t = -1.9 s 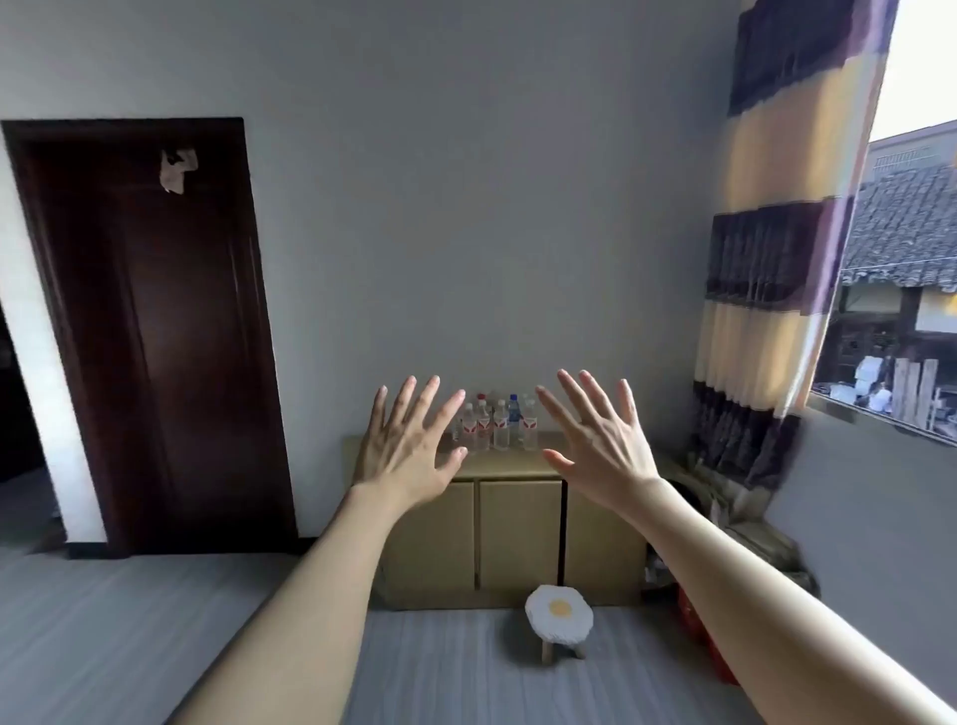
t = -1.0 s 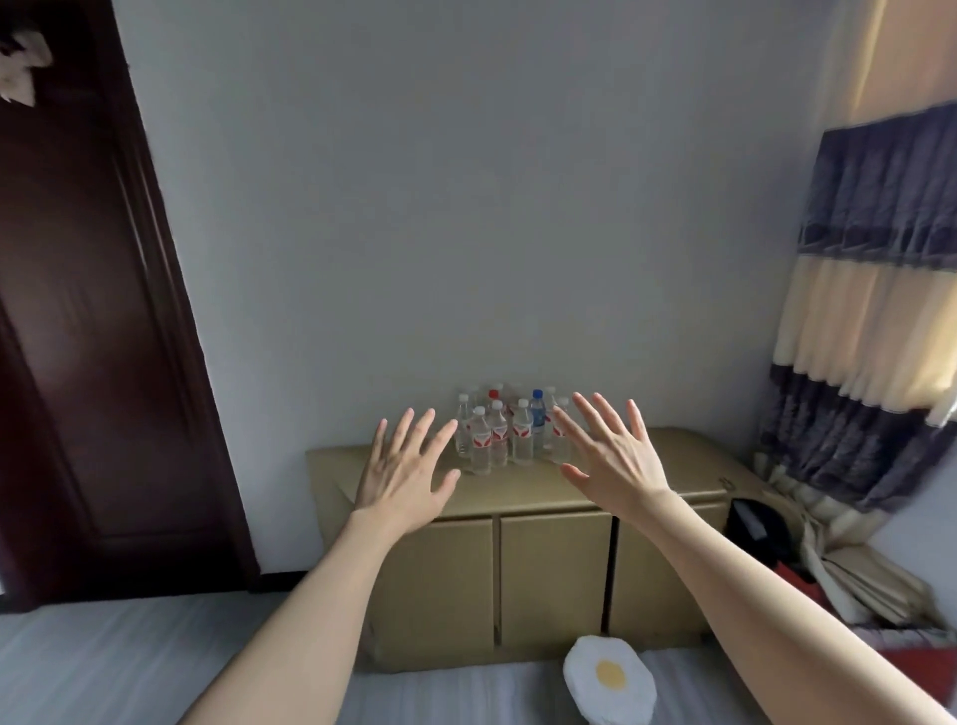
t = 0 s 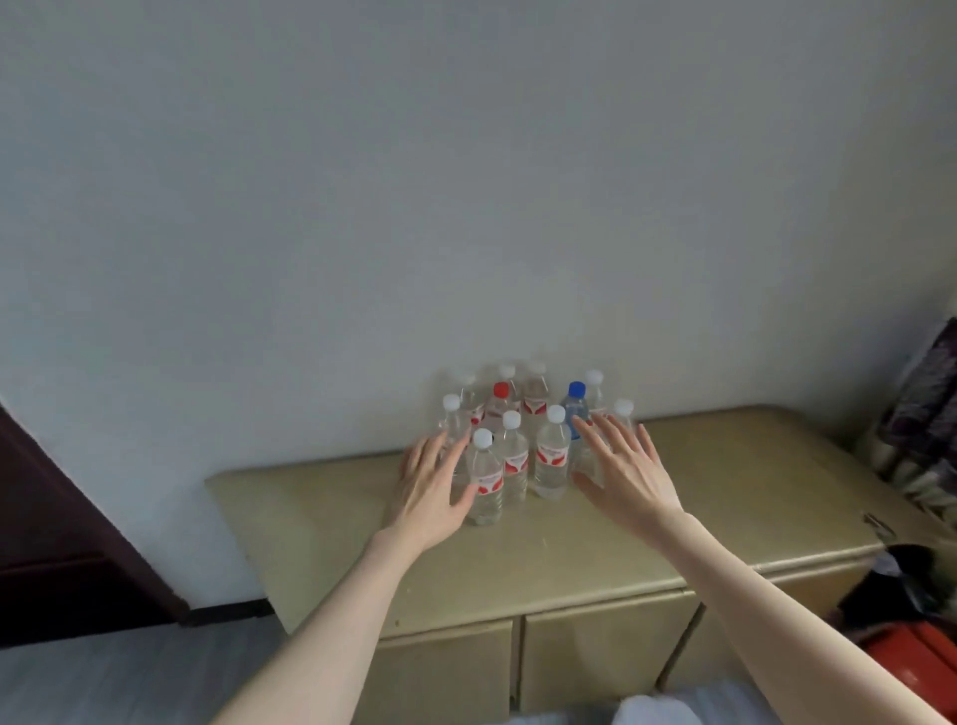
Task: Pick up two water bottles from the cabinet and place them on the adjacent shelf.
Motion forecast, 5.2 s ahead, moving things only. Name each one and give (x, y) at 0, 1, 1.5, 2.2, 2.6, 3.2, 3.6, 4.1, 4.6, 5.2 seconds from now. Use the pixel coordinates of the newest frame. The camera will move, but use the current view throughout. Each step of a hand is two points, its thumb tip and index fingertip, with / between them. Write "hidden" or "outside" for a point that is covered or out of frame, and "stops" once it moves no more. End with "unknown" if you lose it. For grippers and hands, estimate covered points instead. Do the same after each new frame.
white-capped water bottle with red and white label: (484, 481) (482, 469) (471, 485) (620, 633) outside hidden hidden hidden hidden hidden
white-capped water bottle with red and white label: (513, 460) (509, 459) (520, 466) (682, 715) hidden hidden hidden hidden hidden hidden
left hand: (474, 476)/(464, 425) (487, 439)/(477, 435) (469, 435)/(470, 437) (680, 562)/(690, 576) unknown
right hand: (571, 465)/(577, 409) (500, 431)/(504, 423) (512, 421)/(516, 422) (744, 608)/(731, 633) unknown

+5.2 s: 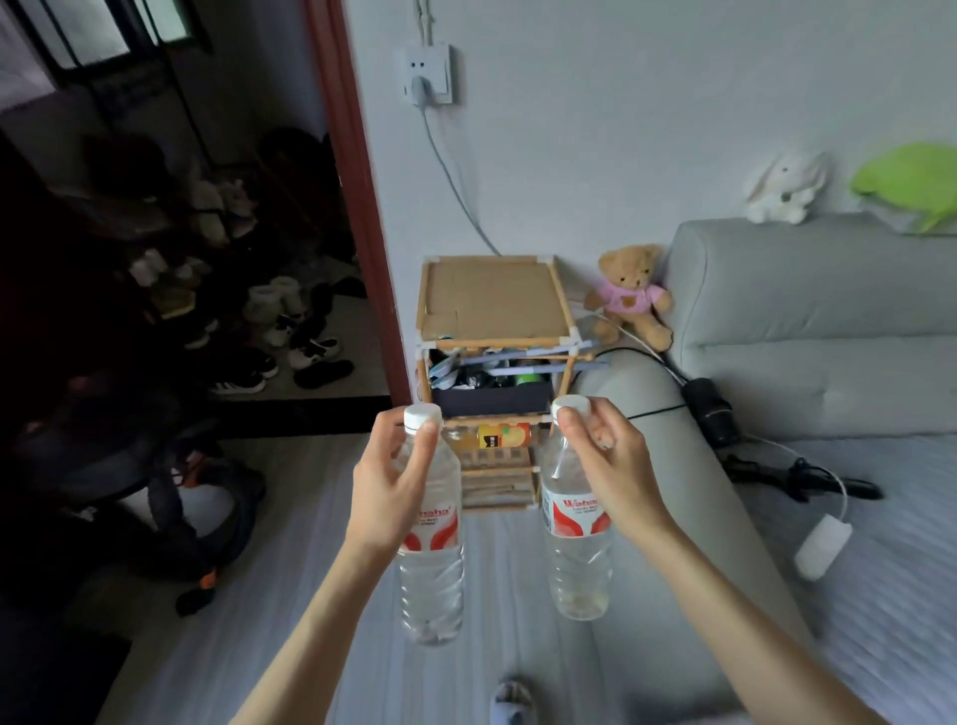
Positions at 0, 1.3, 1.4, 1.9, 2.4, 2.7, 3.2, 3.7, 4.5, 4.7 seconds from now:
white-capped water bottle with red and white label: (429, 528) (468, 214) (469, 211) (467, 212) (469, 214) (469, 213) (469, 214) (466, 214) (464, 239) (464, 239)
white-capped water bottle with red and white label: (577, 511) (493, 231) (493, 233) (498, 239) (497, 239) (495, 240) (492, 240) (492, 243) (495, 261) (496, 259)
left hand: (434, 419)/(434, 419) (470, 177)/(460, 181) (471, 179)/(464, 183) (466, 197)/(473, 175) (473, 196)/(469, 185) (471, 193)/(461, 185) (473, 188)/(463, 182) (468, 201)/(453, 182) (463, 250)/(452, 242) (464, 248)/(454, 242)
right hand: (559, 409)/(557, 416) (487, 178)/(494, 175) (486, 184)/(492, 180) (498, 189)/(489, 179) (494, 194)/(494, 186) (496, 194)/(499, 187) (486, 191)/(492, 188) (487, 215)/(499, 199) (480, 245)/(496, 233) (481, 244)/(497, 231)

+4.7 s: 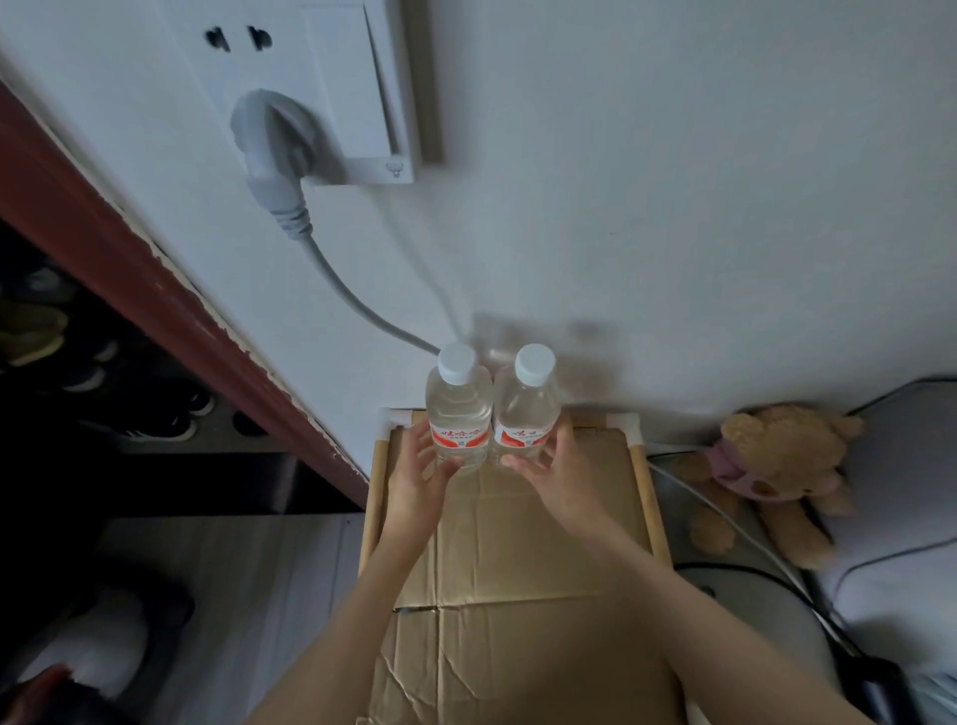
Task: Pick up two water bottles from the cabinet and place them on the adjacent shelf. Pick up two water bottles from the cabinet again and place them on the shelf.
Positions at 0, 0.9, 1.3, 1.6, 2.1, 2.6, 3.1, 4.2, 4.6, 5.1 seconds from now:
left hand: (458, 456)/(437, 426) (414, 587)/(384, 507) outside outside unknown
right hand: (497, 455)/(533, 400) (505, 573)/(532, 483) outside/(380, 679) outside unknown

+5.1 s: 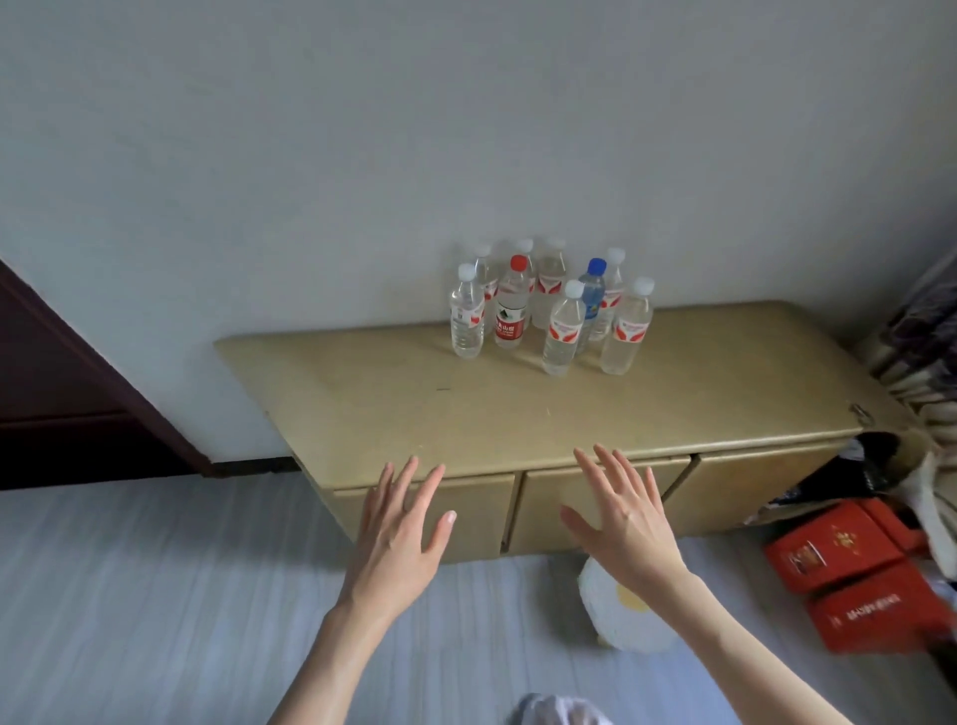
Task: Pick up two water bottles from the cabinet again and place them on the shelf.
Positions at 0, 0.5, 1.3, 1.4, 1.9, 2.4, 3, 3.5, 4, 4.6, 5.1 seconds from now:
white-capped water bottle with red and white label: (467, 312) (467, 312) (470, 308) (469, 310) (513, 325) (647, 445) outside hidden hidden hidden hidden
white-capped water bottle with red and white label: (564, 329) (564, 329) (563, 330) (566, 332) (595, 366) (786, 567) hidden hidden hidden hidden hidden
left hand: (449, 514)/(440, 462) (474, 335)/(458, 317) (476, 277)/(468, 271) (473, 279)/(468, 273) (521, 257)/(523, 266) (735, 380)/(728, 389) unknown
right hand: (565, 507)/(578, 443) (558, 336)/(575, 303) (560, 304)/(570, 299) (566, 305)/(575, 300) (626, 321)/(622, 319) (898, 495)/(867, 524) unknown

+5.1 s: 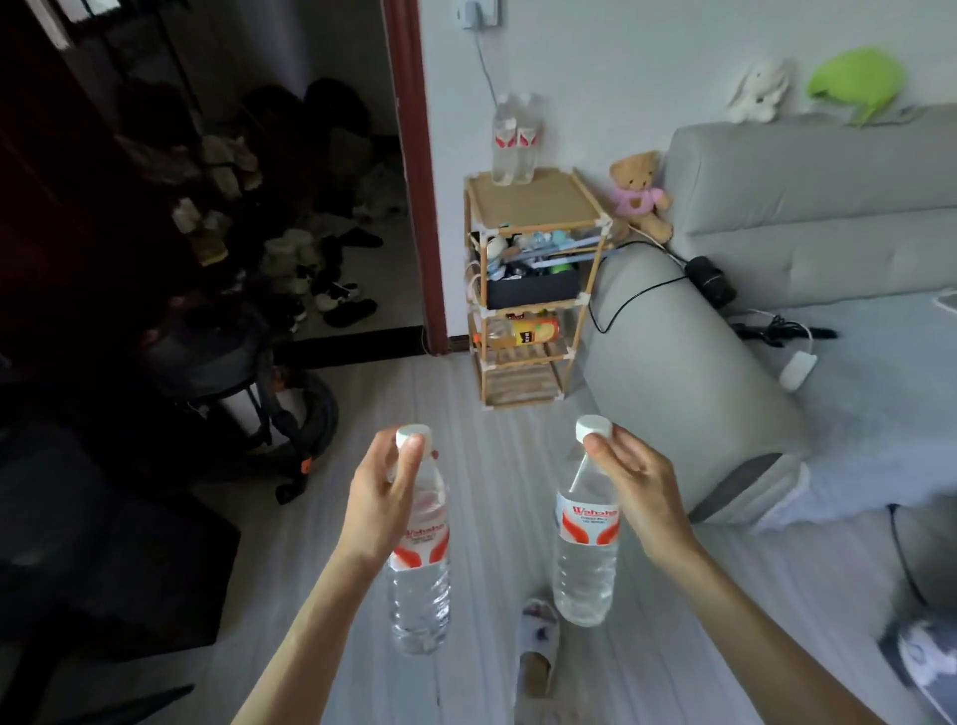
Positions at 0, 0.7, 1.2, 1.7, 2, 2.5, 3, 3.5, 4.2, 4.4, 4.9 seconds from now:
white-capped water bottle with red and white label: (419, 543) (508, 207) (505, 127) (528, 112) (530, 104) (530, 97) (527, 103) (527, 105) (524, 101) (523, 101) (517, 116)
white-capped water bottle with red and white label: (588, 523) (579, 221) (565, 136) (570, 105) (562, 106) (560, 106) (560, 113) (561, 114) (556, 112) (552, 110) (550, 122)
left hand: (420, 435)/(429, 439) (499, 180)/(500, 190) (504, 107)/(504, 116) (518, 101)/(512, 103) (521, 101)/(512, 103) (521, 107)/(522, 96) (518, 112)/(521, 101) (523, 111)/(517, 102) (520, 104)/(509, 100) (519, 105)/(508, 101) (522, 143)/(498, 133)
right hand: (586, 437)/(584, 425) (581, 187)/(579, 185) (570, 111)/(568, 114) (562, 92)/(562, 88) (555, 96)/(556, 94) (559, 108)/(555, 92) (558, 106)/(554, 98) (559, 106)/(558, 101) (551, 105)/(552, 99) (547, 104)/(547, 97) (551, 128)/(563, 123)

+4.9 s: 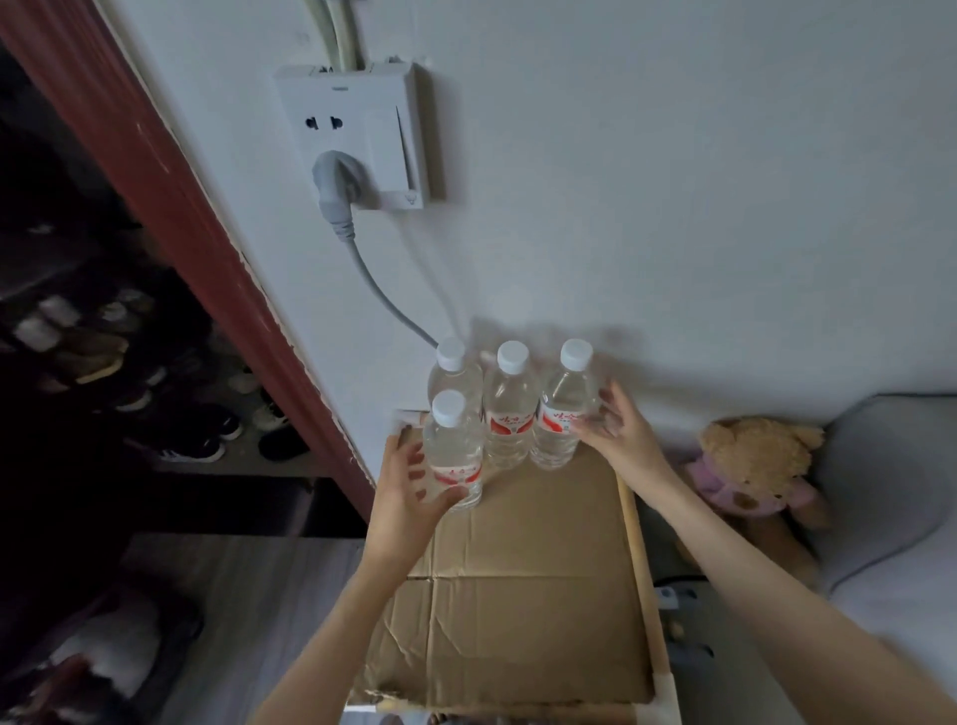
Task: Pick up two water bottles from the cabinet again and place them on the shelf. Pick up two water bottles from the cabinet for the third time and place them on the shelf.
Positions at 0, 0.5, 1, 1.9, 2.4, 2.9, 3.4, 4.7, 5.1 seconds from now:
left hand: (473, 486)/(427, 431) (457, 497)/(438, 471) (457, 493)/(442, 465) (389, 576)/(364, 515) outside unknown
right hand: (563, 425)/(605, 378) (542, 444)/(566, 417) (544, 447)/(566, 415) (520, 548)/(536, 466) outside unknown

